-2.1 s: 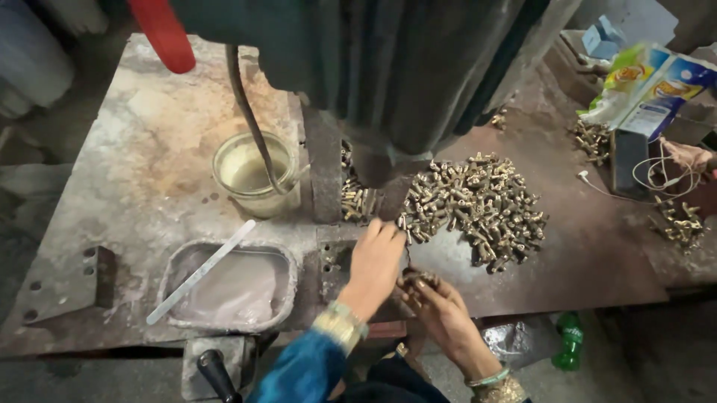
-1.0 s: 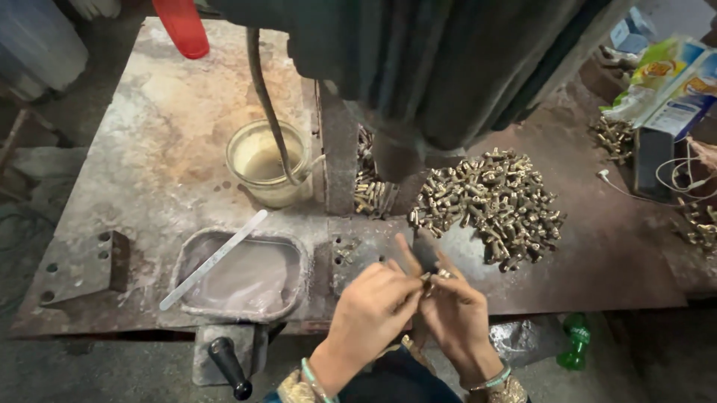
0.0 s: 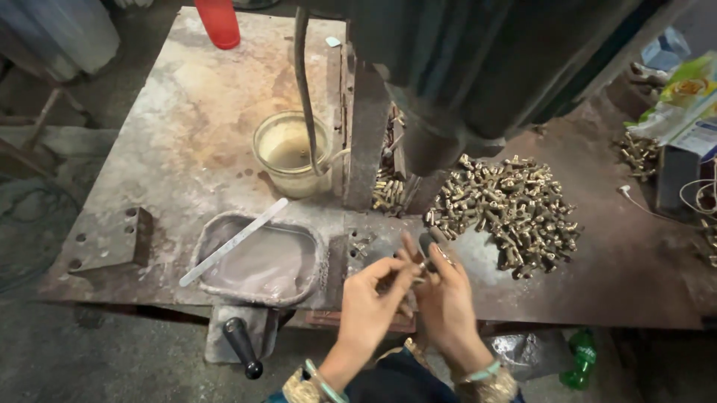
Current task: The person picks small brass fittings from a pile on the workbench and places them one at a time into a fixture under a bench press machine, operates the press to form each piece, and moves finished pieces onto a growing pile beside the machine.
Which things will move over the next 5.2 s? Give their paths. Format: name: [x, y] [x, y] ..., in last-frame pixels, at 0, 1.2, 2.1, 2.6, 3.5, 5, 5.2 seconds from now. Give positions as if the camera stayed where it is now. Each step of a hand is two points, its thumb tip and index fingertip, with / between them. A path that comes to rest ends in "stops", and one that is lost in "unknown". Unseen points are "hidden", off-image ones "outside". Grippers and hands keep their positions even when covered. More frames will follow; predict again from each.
small brass fitting: [431, 260] [444, 228] [418, 264] [360, 262] [395, 200] [391, 196] [393, 204]
thin metal pin: [392, 280] [417, 292] [329, 259] [293, 245] hidden hidden hidden
left hand: [414, 274]/[417, 276] [426, 301]/[430, 282] [303, 252]/[305, 246] [300, 245]/[299, 239] [381, 222]/[382, 201] [422, 257]/[421, 253] [422, 270]/[428, 259]
right hand: [436, 248]/[430, 229] [458, 227]/[477, 202] [419, 269]/[408, 259] [367, 276]/[369, 263] [399, 215]/[394, 196] [396, 210]/[393, 194] [395, 217]/[387, 207]

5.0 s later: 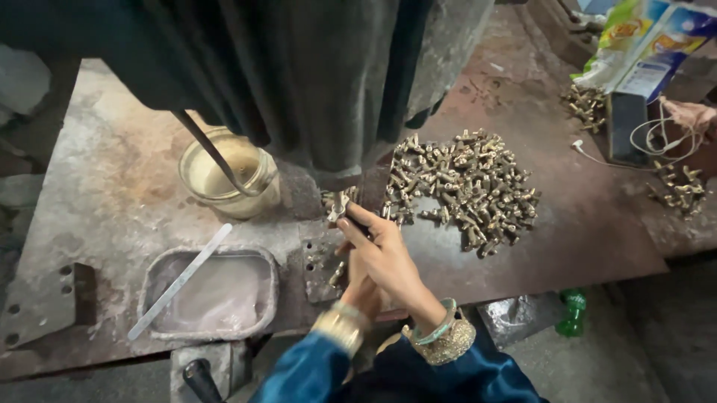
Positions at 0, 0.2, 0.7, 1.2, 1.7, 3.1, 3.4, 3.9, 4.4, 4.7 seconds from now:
small brass fitting: [337, 209] [340, 217] [350, 211] [348, 212] [348, 213] [341, 224] [343, 258] hidden hidden hidden
small brass fitting: [337, 274] [337, 274] [337, 274] [337, 274] [337, 274] [337, 274] [337, 274] [342, 266] [354, 207] [341, 208]
thin metal pin: hidden hidden hidden [273, 280] [316, 303] hidden hidden hidden hidden hidden
left hand: [388, 259]/[388, 255] [388, 275]/[393, 263] [253, 285]/[254, 279] [271, 293]/[272, 285] [322, 306]/[316, 297] [314, 257]/[306, 239] [323, 266]/[320, 255] [225, 216]/[218, 201] [335, 229]/[331, 210] [410, 263]/[414, 248]
right hand: [343, 225]/[341, 206] [344, 232]/[337, 220] [352, 226]/[341, 217] [349, 229]/[338, 213] [350, 226]/[340, 209] [358, 245]/[348, 229] [359, 273]/[356, 254] [354, 279]/[348, 263] [352, 226]/[345, 209] [344, 224]/[334, 208]

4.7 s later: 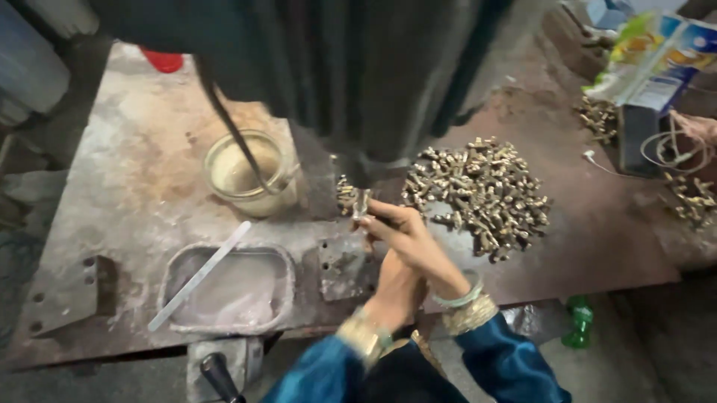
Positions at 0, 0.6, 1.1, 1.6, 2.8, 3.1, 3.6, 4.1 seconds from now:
small brass fitting: hidden [397, 317] [356, 269] [353, 279] stops
thin metal pin: hidden hidden hidden hidden [337, 299] [340, 305] [361, 302] [361, 302]
left hand: [424, 265]/[429, 250] [400, 311]/[404, 304] [360, 296]/[369, 267] [429, 275]/[433, 267] [338, 307]/[333, 297] [351, 302]/[344, 298] [346, 267]/[342, 254] [324, 283]/[318, 262]

